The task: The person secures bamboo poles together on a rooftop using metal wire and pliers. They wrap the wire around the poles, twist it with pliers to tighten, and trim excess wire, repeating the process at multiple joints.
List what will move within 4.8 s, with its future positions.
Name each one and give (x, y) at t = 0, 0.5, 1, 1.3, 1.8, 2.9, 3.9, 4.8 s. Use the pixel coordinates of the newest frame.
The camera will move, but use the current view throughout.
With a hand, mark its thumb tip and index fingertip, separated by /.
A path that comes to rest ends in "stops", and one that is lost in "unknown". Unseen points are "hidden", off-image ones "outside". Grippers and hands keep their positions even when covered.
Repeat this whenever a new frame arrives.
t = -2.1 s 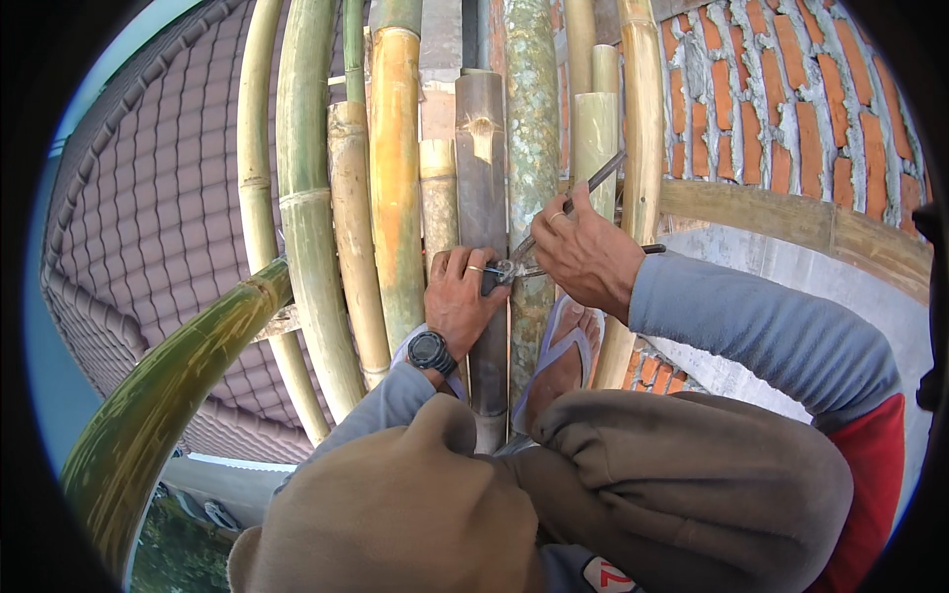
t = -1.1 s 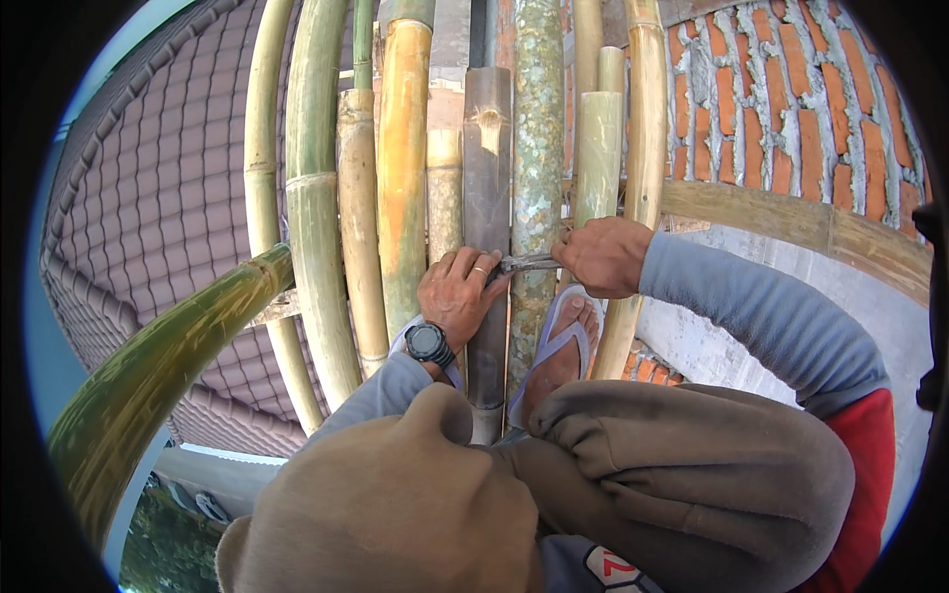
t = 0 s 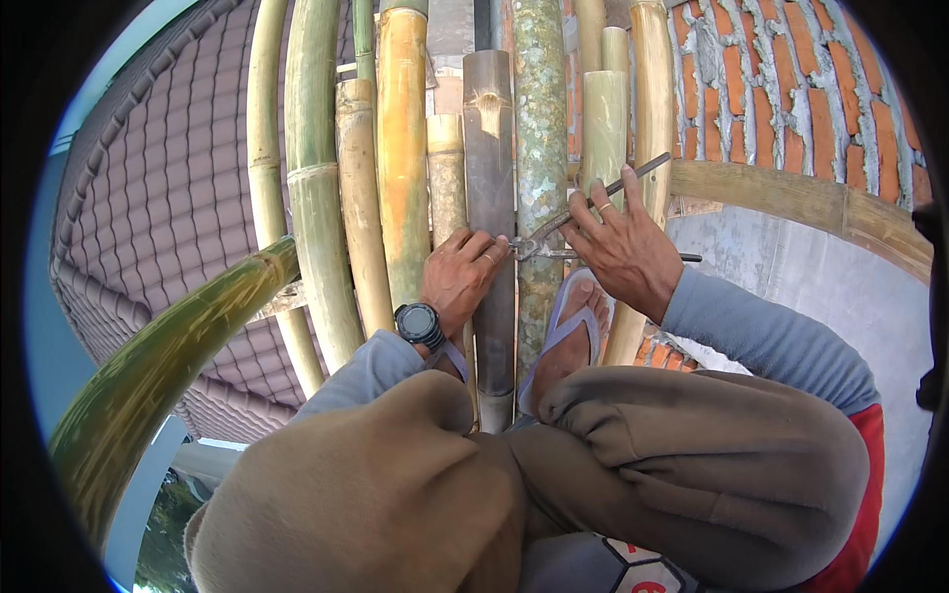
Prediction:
long-handled metal pliers: (575, 234) (563, 219) (534, 209) (517, 226) (508, 238) (505, 248) (540, 203) (561, 210)
left hand: (500, 260)/(505, 241) (498, 255)/(499, 237) (502, 255)/(500, 239) (499, 255)/(487, 233) (488, 264)/(481, 248) (459, 308)/(447, 247) (525, 251)/(499, 232) (525, 253)/(500, 230)
right hand: (588, 248)/(580, 220) (574, 238)/(570, 204) (519, 228)/(526, 215) (511, 246)/(516, 234) (515, 261)/(513, 248) (515, 271)/(515, 254) (573, 218)/(557, 206) (577, 223)/(580, 205)

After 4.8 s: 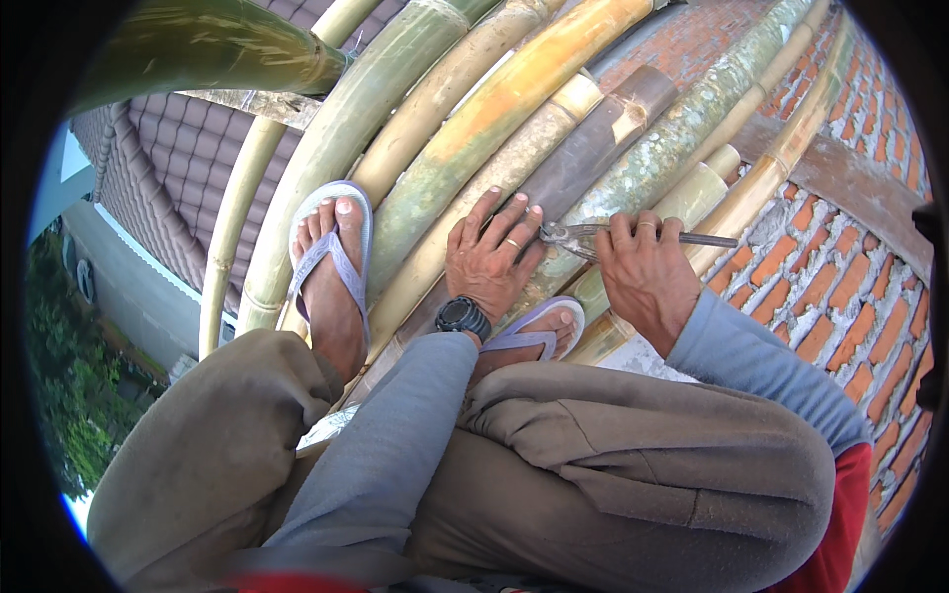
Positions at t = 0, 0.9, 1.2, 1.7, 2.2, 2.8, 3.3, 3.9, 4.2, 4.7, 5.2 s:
long-handled metal pliers: (605, 242) (601, 239) (604, 244) (593, 273) (607, 265) (612, 247) (605, 209) (605, 279) (612, 241) (605, 259) (603, 283)
right hand: (611, 263)/(622, 251) (609, 251)/(613, 223) (598, 258)/(620, 247) (574, 270)/(589, 304) (637, 312)/(637, 278) (637, 262)/(649, 245) (651, 195)/(642, 181) (622, 332)/(633, 305) (652, 266)/(675, 233) (632, 280)/(665, 304) (617, 302)/(619, 345)

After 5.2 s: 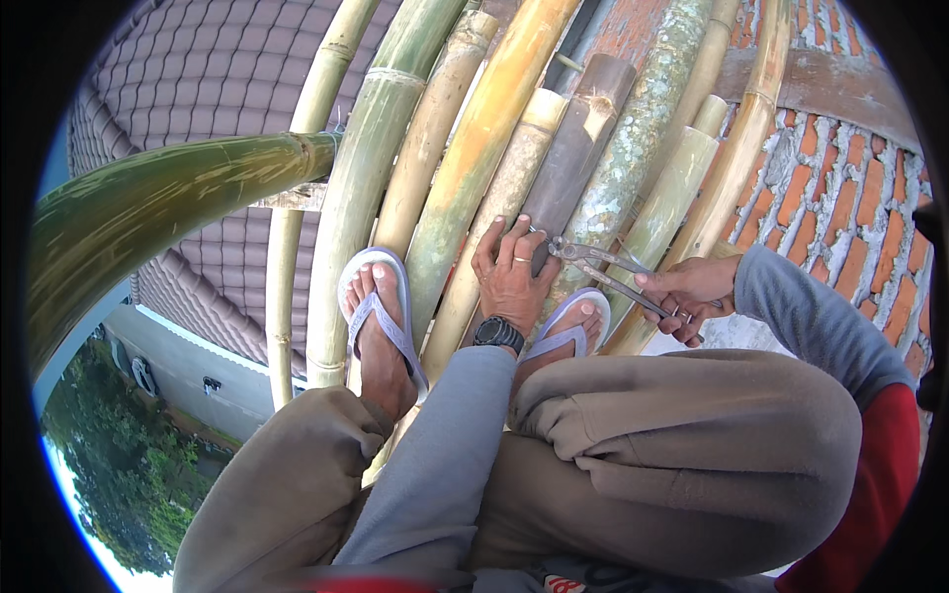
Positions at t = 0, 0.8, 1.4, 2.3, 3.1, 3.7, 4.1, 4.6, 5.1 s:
long-handled metal pliers: (620, 274) (603, 223) (601, 267) (622, 232) stops
left hand: (552, 262)/(540, 234) (329, 320)/(352, 292) (428, 216)/(445, 201) (621, 221)/(626, 217) (636, 203)/(637, 195) (619, 254)/(621, 244) (593, 214)/(599, 210) (585, 136)/(589, 128) (496, 108)/(503, 104)
right hand: (639, 287)/(652, 326) (628, 276)/(630, 237) (627, 314)/(634, 296) (512, 428)/(517, 429) (536, 416)/(540, 409) (564, 434)/(566, 434) (543, 425)/(549, 413) (548, 411)/(548, 406) (546, 414)/(548, 408)

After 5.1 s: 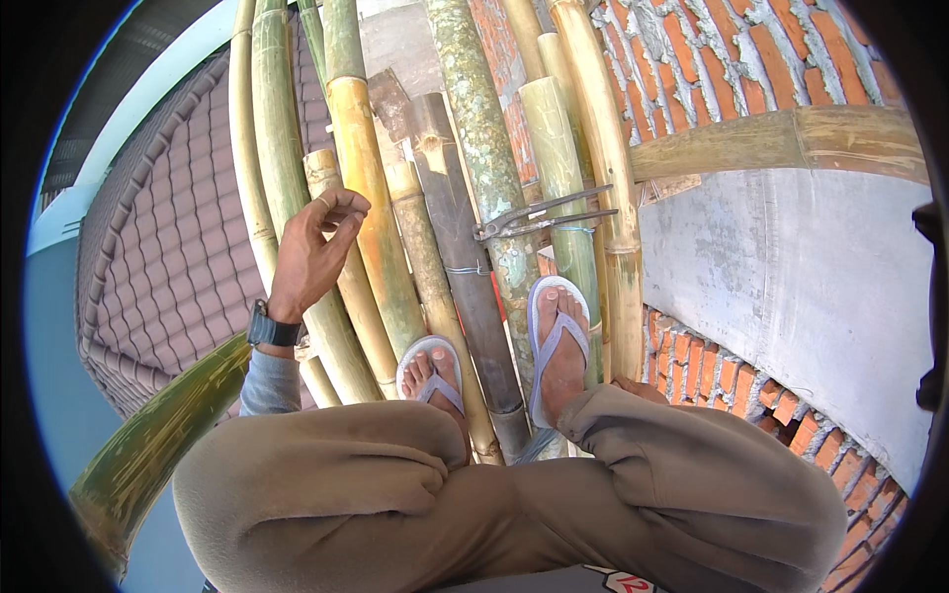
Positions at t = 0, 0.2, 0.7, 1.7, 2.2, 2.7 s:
length of thin metal wire: hidden hidden (605, 387) hidden outside outside
left hand: (354, 218)/(359, 209) (346, 223)/(351, 217) (408, 213)/(414, 203) (453, 68)/outside (418, 151)/(463, 140) (469, 189)/(497, 218)
right hand: (607, 400)/(609, 394) (602, 402)/(604, 399) (623, 376)/(647, 378) unknown

